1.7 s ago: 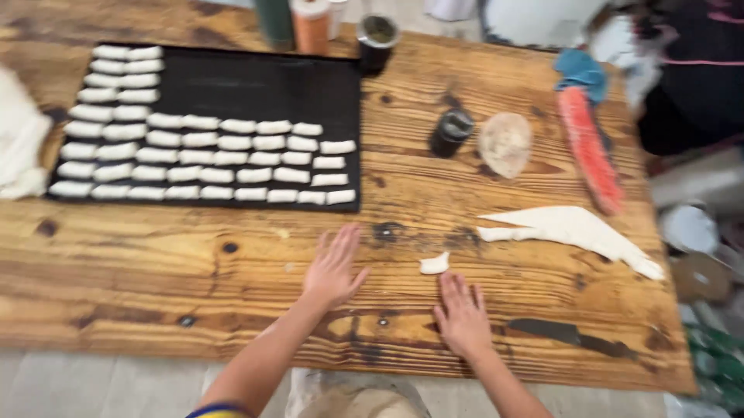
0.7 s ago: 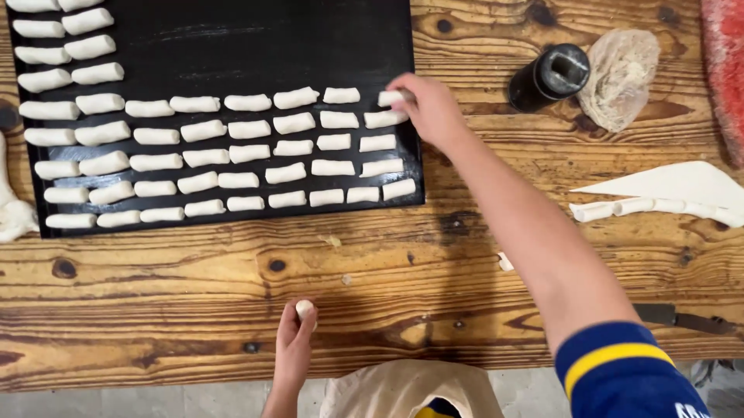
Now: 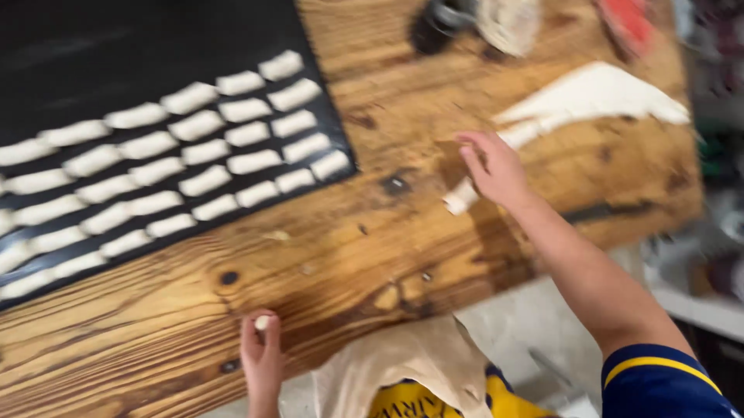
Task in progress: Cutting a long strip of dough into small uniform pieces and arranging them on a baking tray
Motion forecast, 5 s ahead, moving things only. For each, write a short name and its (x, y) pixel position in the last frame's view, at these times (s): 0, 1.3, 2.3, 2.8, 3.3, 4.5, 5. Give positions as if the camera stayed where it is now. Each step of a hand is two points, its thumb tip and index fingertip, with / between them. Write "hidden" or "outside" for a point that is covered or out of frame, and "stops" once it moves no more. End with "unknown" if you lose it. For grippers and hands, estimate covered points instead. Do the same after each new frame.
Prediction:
small dough piece: (263, 323) (334, 339) (327, 330) (277, 326) (228, 322) (22, 111) outside
small dough piece: (460, 197) (470, 207) (468, 199) (476, 208) (484, 217) (36, 102) (49, 99)
left hand: (273, 320)/(272, 317) (341, 339)/(336, 330) (333, 327)/(327, 315) (317, 253)/(293, 223) (221, 326)/(221, 313) (3, 117)/(15, 102) (53, 299)/(48, 280)
right hand: (458, 155)/(448, 143) (482, 225)/(472, 203) (469, 211)/(466, 197) (458, 186)/(474, 151) (471, 208)/(471, 210) (44, 106)/(21, 89) (392, 218)/(399, 189)

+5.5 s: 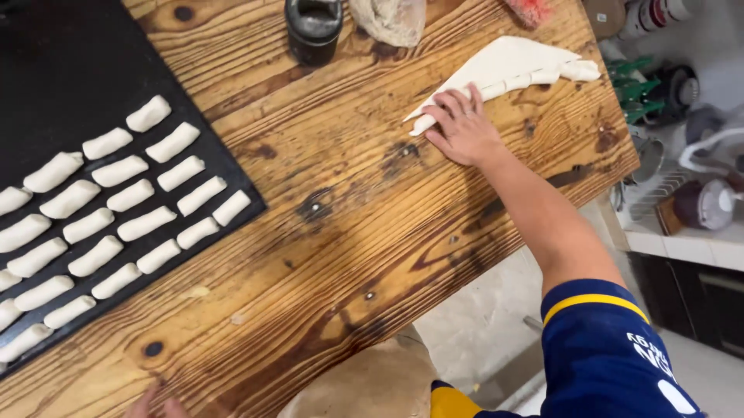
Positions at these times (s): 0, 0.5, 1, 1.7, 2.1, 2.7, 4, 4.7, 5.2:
small dough piece: (423, 123) (308, 259) (269, 331) (224, 354) (195, 369) outside hidden outside outside
small dough piece: hidden (321, 252) (361, 262) (370, 243) (376, 232) outside hidden (13, 154) (13, 154)
small dough piece: (492, 91) (492, 91) (492, 91) (492, 91) hidden hidden (472, 80) hidden hidden
small dough piece: (517, 81) (517, 81) (517, 81) hidden hidden hidden hidden (397, 232) (373, 209)
left hand: (188, 394)/(167, 377) (320, 282)/(296, 267) (268, 341)/(266, 326) (257, 279)/(229, 248) (184, 385)/(198, 375) outside (251, 351)/(228, 337) (318, 288)/(318, 275) (302, 269)/(283, 242)
right hand: (424, 135)/(423, 107) (315, 273)/(300, 243) (369, 262)/(355, 254) (322, 241)/(323, 196) (364, 244)/(366, 231) outside (470, 88)/(477, 79) (409, 236)/(395, 226) (373, 246)/(359, 213)

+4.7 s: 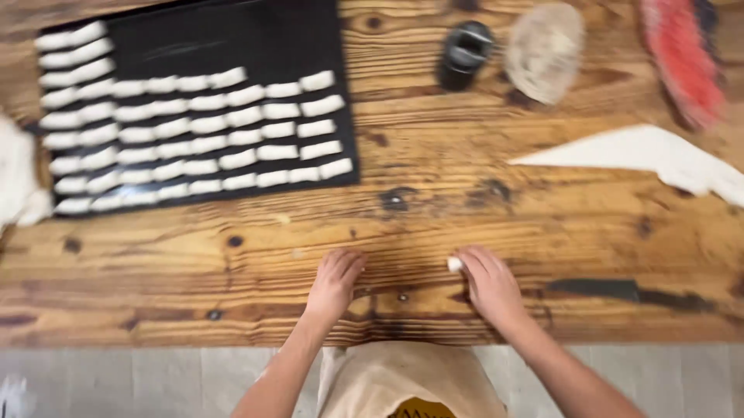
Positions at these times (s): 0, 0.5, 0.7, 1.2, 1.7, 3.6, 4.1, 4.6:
small dough piece: hidden hidden hidden (259, 175) (247, 52) hidden hidden hidden
small dough piece: (455, 264) (424, 222) (409, 202) (375, 156) (258, 39) hidden hidden hidden
small dough piece: (682, 181) (682, 181) (682, 181) hidden hidden (449, 264) (458, 265) (467, 265)
left hand: (361, 269)/(367, 259) (357, 244)/(353, 214) (373, 204)/(370, 173) (279, 176)/(280, 191) (259, 71)/(263, 58) unknown
right hand: (462, 270)/(454, 253) (424, 259)/(426, 224) (410, 219)/(416, 185) (403, 178)/(404, 169) (295, 63)/(287, 54) (444, 269)/(446, 254) (435, 243)/(443, 211) (452, 271)/(467, 256)

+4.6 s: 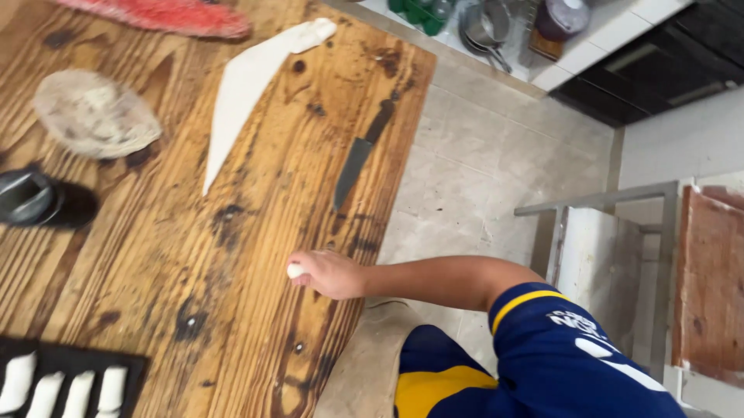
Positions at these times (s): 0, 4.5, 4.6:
small dough piece: (296, 271) outside outside
left hand: (236, 408)/(204, 396) outside outside

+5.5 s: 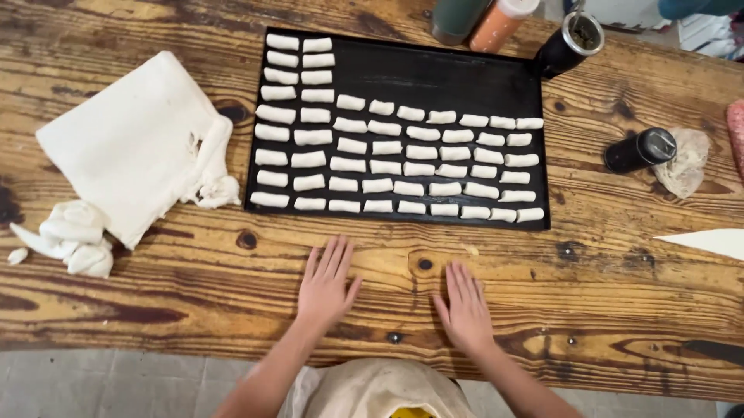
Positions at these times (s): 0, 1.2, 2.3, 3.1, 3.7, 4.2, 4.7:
small dough piece: hidden (365, 230) (355, 87) hidden hidden (361, 82) (361, 82)
small dough piece: hidden (437, 236) (380, 90) (419, 86) stops
left hand: (362, 278)/(352, 243) (353, 208)/(371, 214) (338, 85)/(356, 83) (354, 295)/(363, 281) (530, 314)/(531, 302) (502, 332)/(496, 316) (529, 328)/(522, 317)
right hand: (434, 298)/(446, 266) (451, 218)/(421, 215) (382, 92)/(378, 86) (447, 315)/(454, 291) (648, 351)/(653, 324) unknown

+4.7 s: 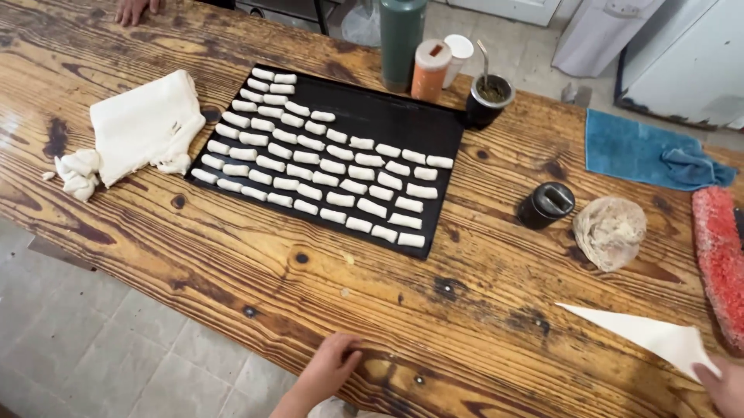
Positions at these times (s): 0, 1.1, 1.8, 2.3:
triangular dough sheet: (660, 338) (259, 294) (242, 278) (252, 272)
left hand: (360, 352)/(364, 341) (223, 291)/(228, 291) (243, 327)/(250, 293) (252, 290)/(259, 259)
right hand: (692, 359)/(697, 350) (329, 320)/(338, 310) (249, 327)/(255, 296) (271, 289)/(288, 262)

